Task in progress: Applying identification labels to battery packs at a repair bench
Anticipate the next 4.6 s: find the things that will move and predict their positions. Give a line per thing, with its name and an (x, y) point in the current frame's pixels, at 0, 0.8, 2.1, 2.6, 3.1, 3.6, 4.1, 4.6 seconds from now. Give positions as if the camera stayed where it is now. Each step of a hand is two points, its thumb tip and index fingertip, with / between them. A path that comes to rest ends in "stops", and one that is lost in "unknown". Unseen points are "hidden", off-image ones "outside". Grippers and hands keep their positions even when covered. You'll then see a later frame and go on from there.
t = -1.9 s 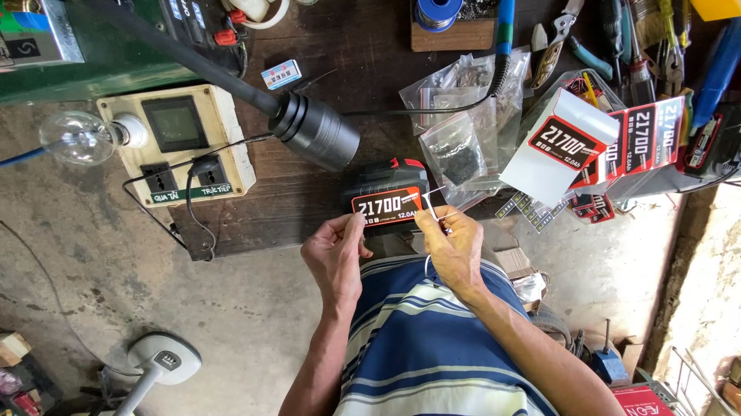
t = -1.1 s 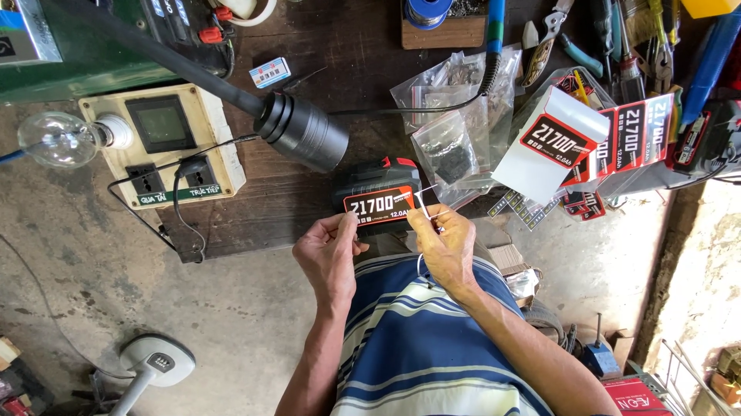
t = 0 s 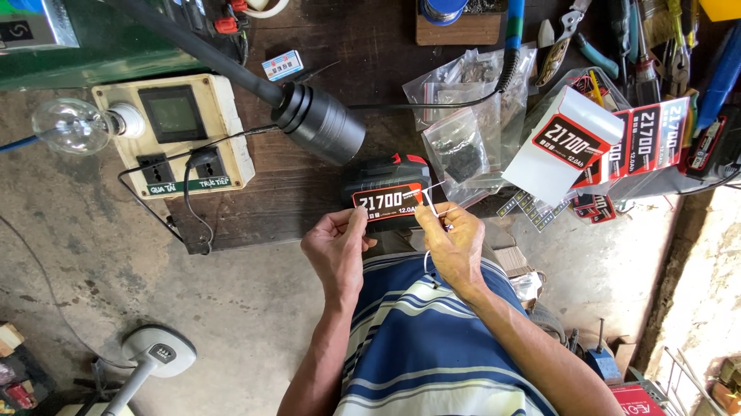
thin white sticker trim strip: (432, 206) (427, 205) (431, 186) (426, 186) (429, 185) (418, 184) (424, 197) (419, 196)
left hand: (368, 209)/(364, 207) (364, 206)/(361, 208) (372, 213)/(367, 212) (376, 220)/(371, 214) (381, 224)/(378, 220) (369, 217)/(366, 216) stops
right hand: (421, 209)/(418, 218) (417, 210)/(414, 217) (407, 192)/(437, 169) (401, 194)/(437, 162) (398, 194)/(441, 161) (390, 193)/(435, 157) (398, 210)/(433, 157) (401, 213)/(418, 163)

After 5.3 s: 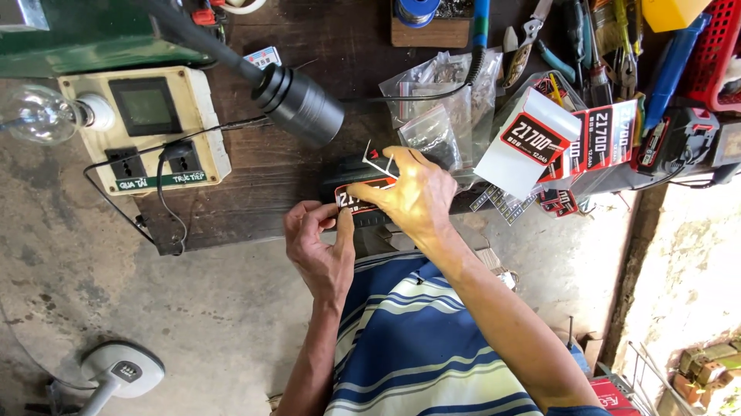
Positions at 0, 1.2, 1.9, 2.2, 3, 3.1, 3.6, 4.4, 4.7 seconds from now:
thin white sticker trim strip: (379, 166) (391, 168) (368, 180) (355, 177) (353, 174) (356, 173) (408, 178) (402, 166) (402, 162)
left hand: (346, 210)/(337, 205) (348, 192)/(321, 180) (366, 222)/(320, 190) (364, 225)/(321, 192) (363, 225)/(321, 193) (361, 225)/(318, 195) (416, 231)/(408, 201) (406, 238)/(376, 208) (421, 229)/(404, 198)
right hand: (347, 185)/(383, 154) (377, 175)/(382, 163) (347, 214)/(369, 163) (335, 220)/(360, 165) (337, 189)/(349, 161) (338, 188)/(350, 161) (401, 178)/(396, 162) stops

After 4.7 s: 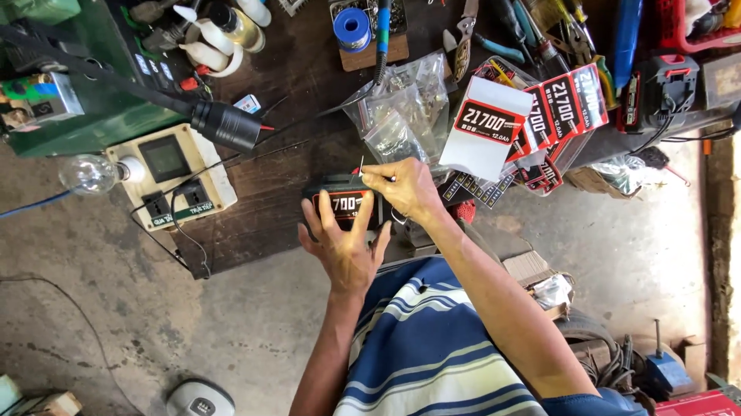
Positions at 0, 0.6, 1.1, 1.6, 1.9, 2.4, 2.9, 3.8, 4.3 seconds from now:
black battery pack with red latch: (343, 203) (342, 207) (351, 205) (363, 201) stops
red and black 21700 label: (489, 122) (489, 122) (489, 122) (489, 122) (489, 122) (512, 152) (525, 168) (505, 162) (516, 153)
white label backing sheet: (485, 129) (485, 129) (485, 129) (485, 129) (485, 129) (502, 139) (514, 153) (496, 156) (512, 162)
thin white sticker trim strip: (362, 168) (385, 200) (402, 224) (481, 200) (541, 182) (554, 196) (568, 211) hidden hidden
left hand: (392, 224)/(369, 198) (379, 224)/(327, 195) (315, 220)/(334, 215) (294, 231)/(287, 234) (481, 132)/(448, 109) (534, 147)/(506, 136) (527, 193)/(519, 140) (525, 188)/(530, 165) (533, 179)/(522, 153)
right hand: (365, 179)/(363, 169) (435, 181)/(424, 186) (388, 226)/(388, 201) (441, 208)/(437, 206) (511, 178)/(511, 174) (541, 173)/(562, 145) (542, 172)/(548, 135) (504, 178)/(532, 131) (545, 152)/(532, 164)

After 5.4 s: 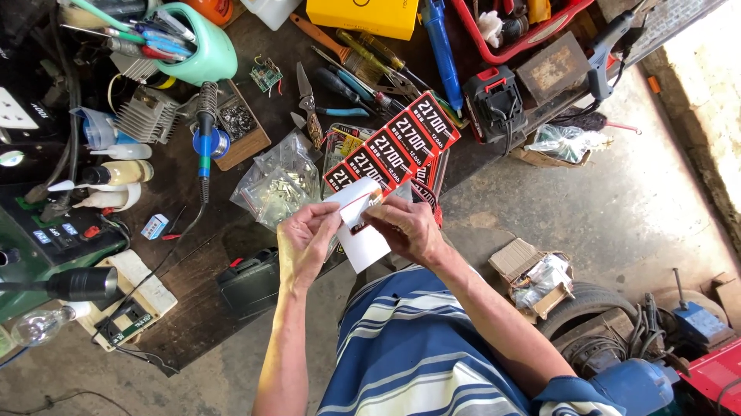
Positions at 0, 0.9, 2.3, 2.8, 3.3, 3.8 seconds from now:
red and black 21700 label: (361, 210) (344, 272) (224, 320) (242, 306) (50, 360) (81, 315)
white label backing sheet: (367, 224) (353, 191) stops
thin white sticker trim strip: hidden (383, 258) (315, 285) (336, 259) (333, 268) (329, 270)
black gooseneck lamp: (82, 284) (82, 284) (82, 284) (82, 284) (81, 316) (103, 293)
left hand: (340, 215)/(340, 206) (349, 279)/(343, 274) (216, 323)/(208, 308) (234, 319)/(236, 300) (37, 370)/(16, 353) (78, 322)/(54, 311)
right hand: (368, 218)/(361, 215) (360, 275)/(365, 261) (293, 292)/(302, 280) (312, 261)/(319, 249) (312, 272)/(315, 273) (307, 272)/(310, 271)

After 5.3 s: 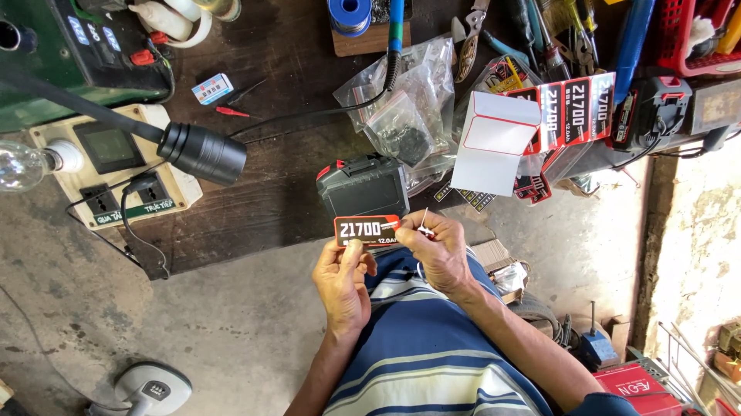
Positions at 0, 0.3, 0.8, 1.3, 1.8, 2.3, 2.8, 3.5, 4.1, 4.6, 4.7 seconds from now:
red and black 21700 label: (367, 230) (379, 225) (377, 205) (370, 213) (363, 199) stops
thin white sticker trim strip: (424, 226) (440, 215) (430, 201) (428, 206) (417, 193) stops
left hand: (357, 241)/(355, 235) (345, 243)/(345, 233) (329, 225)/(329, 222) (346, 225)/(343, 222) (343, 207)/(338, 205) stops
right hand: (397, 230)/(400, 230) (410, 220)/(414, 220) (404, 204)/(405, 207) (402, 208)/(402, 210) (392, 193)/(394, 198) stops

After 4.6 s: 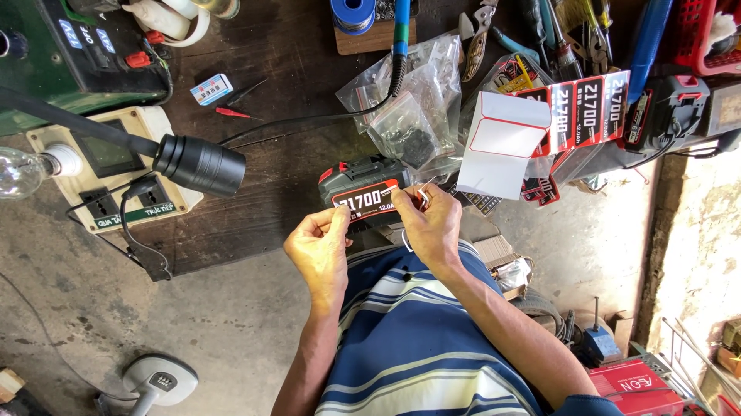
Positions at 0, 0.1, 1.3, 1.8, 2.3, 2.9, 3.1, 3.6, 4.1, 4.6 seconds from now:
left hand: (347, 206)/(342, 208) (347, 206)/(342, 208) (351, 213)/(345, 212) (351, 219)/(345, 213) (350, 224)/(340, 216) (355, 235)/(343, 223) (355, 235)/(342, 223) (361, 234)/(339, 217) (357, 233)/(319, 211) (360, 228)/(316, 205)
right hand: (398, 194)/(399, 200) (397, 194)/(399, 200) (392, 203)/(423, 203) (382, 205)/(418, 152) (353, 196)/(386, 168) (352, 235)/(364, 172) (363, 229)/(369, 170) (345, 199)/(368, 151) (356, 202)/(377, 158) (341, 226)/(349, 170)

